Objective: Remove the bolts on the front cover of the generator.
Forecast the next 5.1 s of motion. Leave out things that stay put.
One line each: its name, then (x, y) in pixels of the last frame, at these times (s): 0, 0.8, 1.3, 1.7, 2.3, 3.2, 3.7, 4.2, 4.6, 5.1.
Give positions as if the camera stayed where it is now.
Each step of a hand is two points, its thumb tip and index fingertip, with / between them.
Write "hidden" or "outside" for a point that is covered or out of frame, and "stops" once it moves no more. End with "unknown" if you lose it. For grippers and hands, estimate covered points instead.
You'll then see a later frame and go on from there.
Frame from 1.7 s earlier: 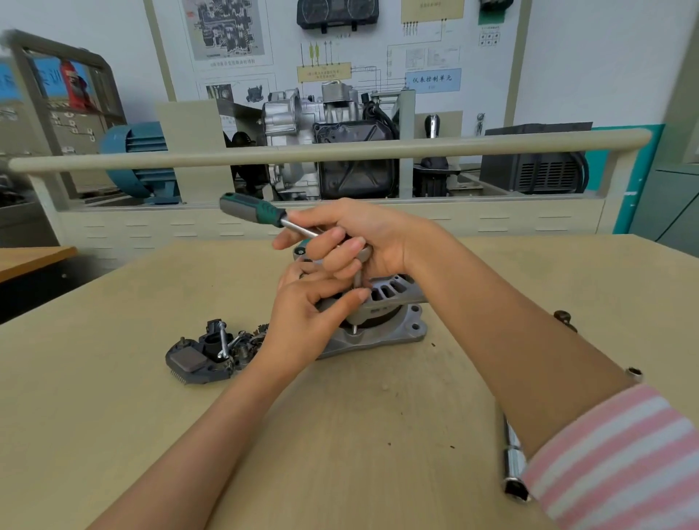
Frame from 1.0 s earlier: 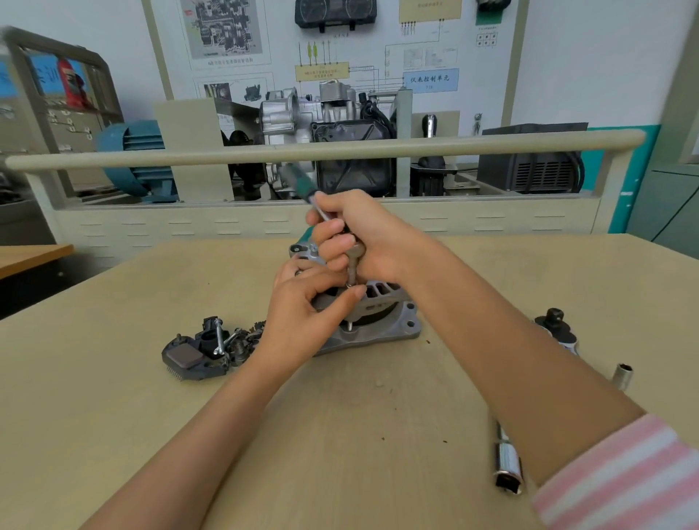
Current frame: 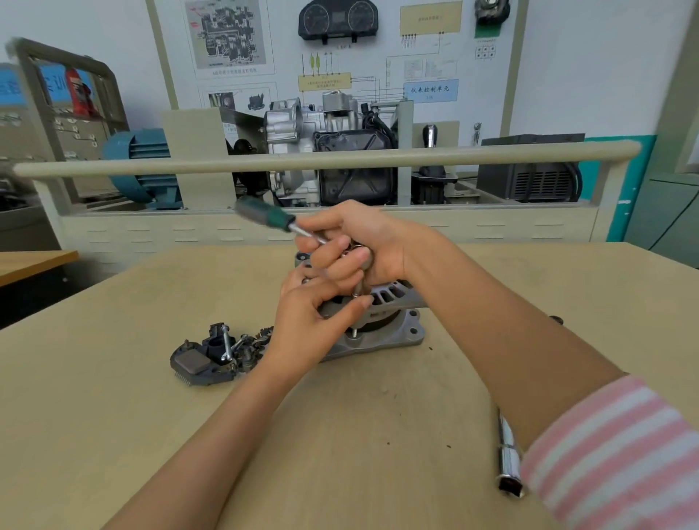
green-handled ratchet wrench: (299, 229) (300, 228) (420, 227) (337, 219) (424, 235) (318, 217) (415, 226) (301, 226) (376, 211) (359, 203)
left hand: (368, 295)/(368, 280) (368, 295)/(370, 288) (358, 299)/(368, 302) (368, 293)/(368, 297) (355, 298)/(367, 296) (366, 293)/(368, 305) (358, 296)/(364, 295) (367, 293)/(369, 269) (364, 297)/(372, 306) (369, 291)/(370, 288)
right hand: (296, 225)/(314, 243) (293, 220)/(306, 244) (402, 216)/(378, 231) (324, 207)/(323, 227) (402, 218)/(378, 232) (309, 211)/(321, 236) (373, 224)/(368, 223) (284, 251)/(267, 269) (355, 212)/(347, 216) (342, 210)/(349, 230)

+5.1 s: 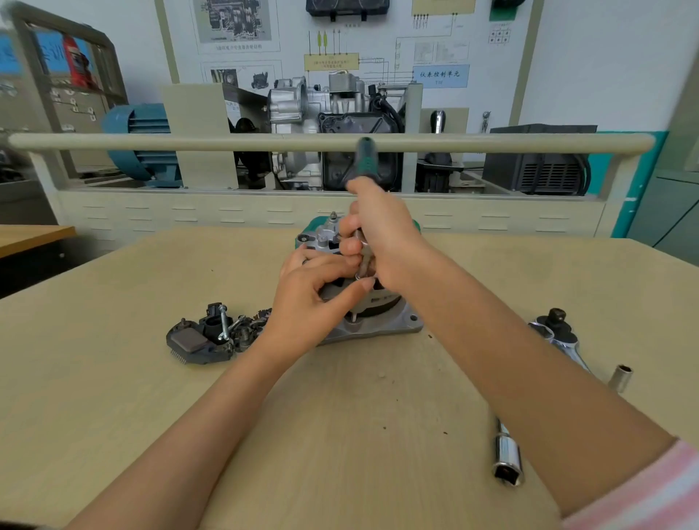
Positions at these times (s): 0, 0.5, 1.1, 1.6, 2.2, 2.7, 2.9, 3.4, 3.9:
green-handled ratchet wrench: (365, 184) (399, 196) (343, 187) (391, 190) (362, 187) (318, 194) (370, 187) (378, 188) (295, 218)
left hand: (371, 275)/(372, 273) (368, 277)/(370, 264) (370, 276)/(371, 277) (368, 276)/(374, 257) (371, 276)/(373, 270) (371, 277)/(377, 261) (366, 278)/(374, 290) (368, 275)/(373, 275) (367, 275)/(370, 273)
right hand: (346, 190)/(353, 211) (376, 191)/(371, 210) (325, 195)/(344, 215) (374, 184)/(370, 214) (338, 200)/(352, 210) (302, 214)/(332, 224) (354, 186)/(350, 208) (352, 210)/(348, 204) (308, 241)/(298, 257)

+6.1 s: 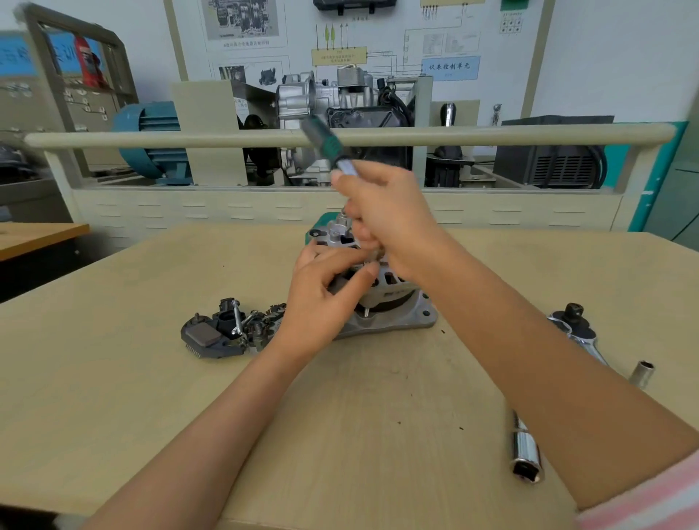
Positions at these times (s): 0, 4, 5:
green-handled ratchet wrench: (346, 169) (290, 218) (293, 220)
left hand: (373, 258)/(384, 269) (363, 271)/(371, 264) (372, 270)/(381, 271)
right hand: (333, 175)/(324, 172) (262, 219)/(295, 221) (293, 219)/(292, 208)

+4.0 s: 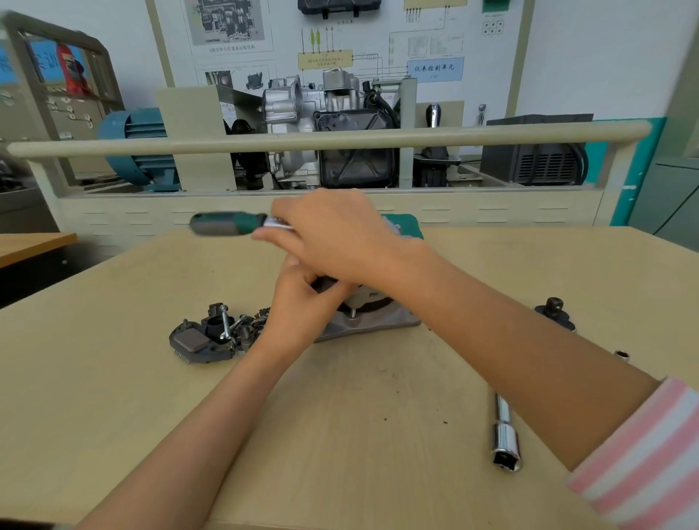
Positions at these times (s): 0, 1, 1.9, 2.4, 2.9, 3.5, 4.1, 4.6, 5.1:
green-handled ratchet wrench: (273, 223) (277, 225) (342, 178) (250, 284) (280, 208) (392, 194) (301, 201) (417, 201) (304, 205)
left hand: (348, 272)/(356, 265) (357, 271)/(365, 271) (343, 282)/(364, 297) unknown
right hand: (244, 224)/(279, 226) (276, 224)/(276, 212) (351, 211)/(365, 149) (226, 264)/(258, 266) (267, 199)/(299, 218) (363, 207)/(355, 193) (292, 214)/(287, 230) (390, 204)/(381, 201) (289, 191)/(324, 222)

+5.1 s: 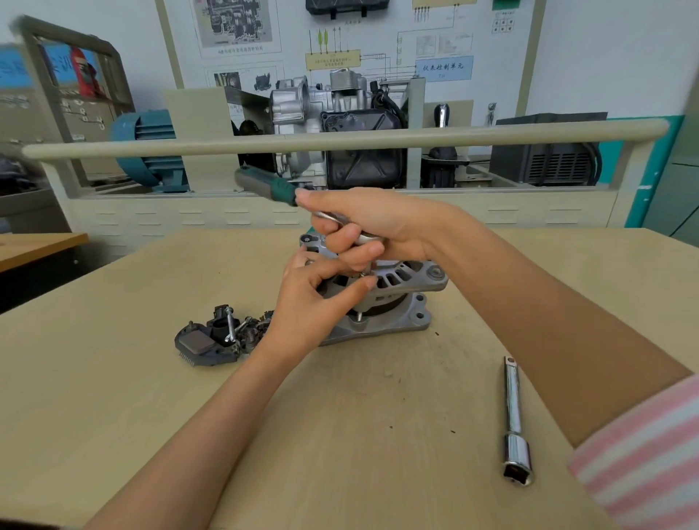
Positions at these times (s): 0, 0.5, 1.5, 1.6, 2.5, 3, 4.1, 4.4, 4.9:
green-handled ratchet wrench: (309, 208) (350, 182) (408, 198) (385, 190) (402, 191) (318, 195) (338, 188) (420, 203) (335, 189)
left hand: (375, 276)/(376, 256) (372, 280)/(371, 265) (375, 275)/(375, 262) (371, 275)/(371, 262) (368, 280)/(372, 277) (371, 274)/(371, 269) (372, 276)/(370, 271) (357, 280)/(362, 279) (371, 277)/(371, 264)
right hand: (294, 193)/(329, 225) (347, 171)/(347, 205) (393, 197)/(371, 208) (368, 191)/(358, 209) (371, 211)/(363, 197) (314, 186)/(322, 218) (328, 186)/(335, 210) (395, 187)/(373, 203) (325, 190)/(333, 211)

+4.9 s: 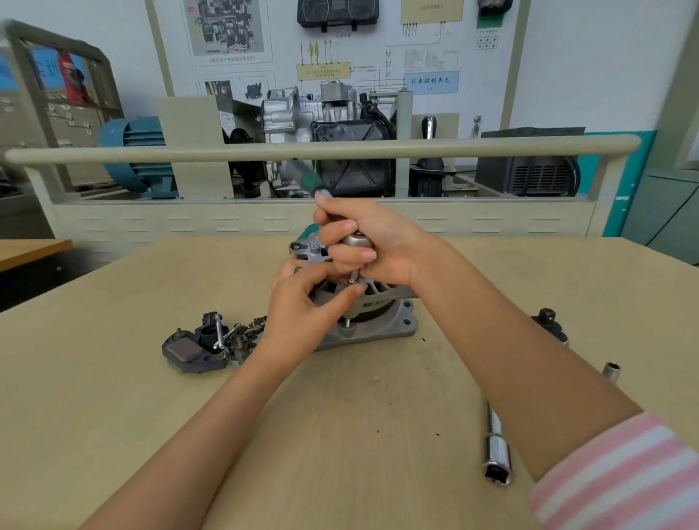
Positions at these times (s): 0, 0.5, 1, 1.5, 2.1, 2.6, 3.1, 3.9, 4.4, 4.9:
green-handled ratchet wrench: (324, 199) (340, 195) (364, 196) (341, 194) (372, 196) (348, 193) (354, 197) (382, 202) (410, 217) (351, 196)
right hand: (315, 199)/(321, 220) (335, 192)/(331, 210) (345, 201)/(339, 212) (332, 195)/(327, 212) (350, 204)/(347, 218) (334, 195)/(339, 217) (336, 206)/(342, 217) (358, 212)/(348, 219) (385, 210)/(370, 219) (338, 201)/(341, 219)

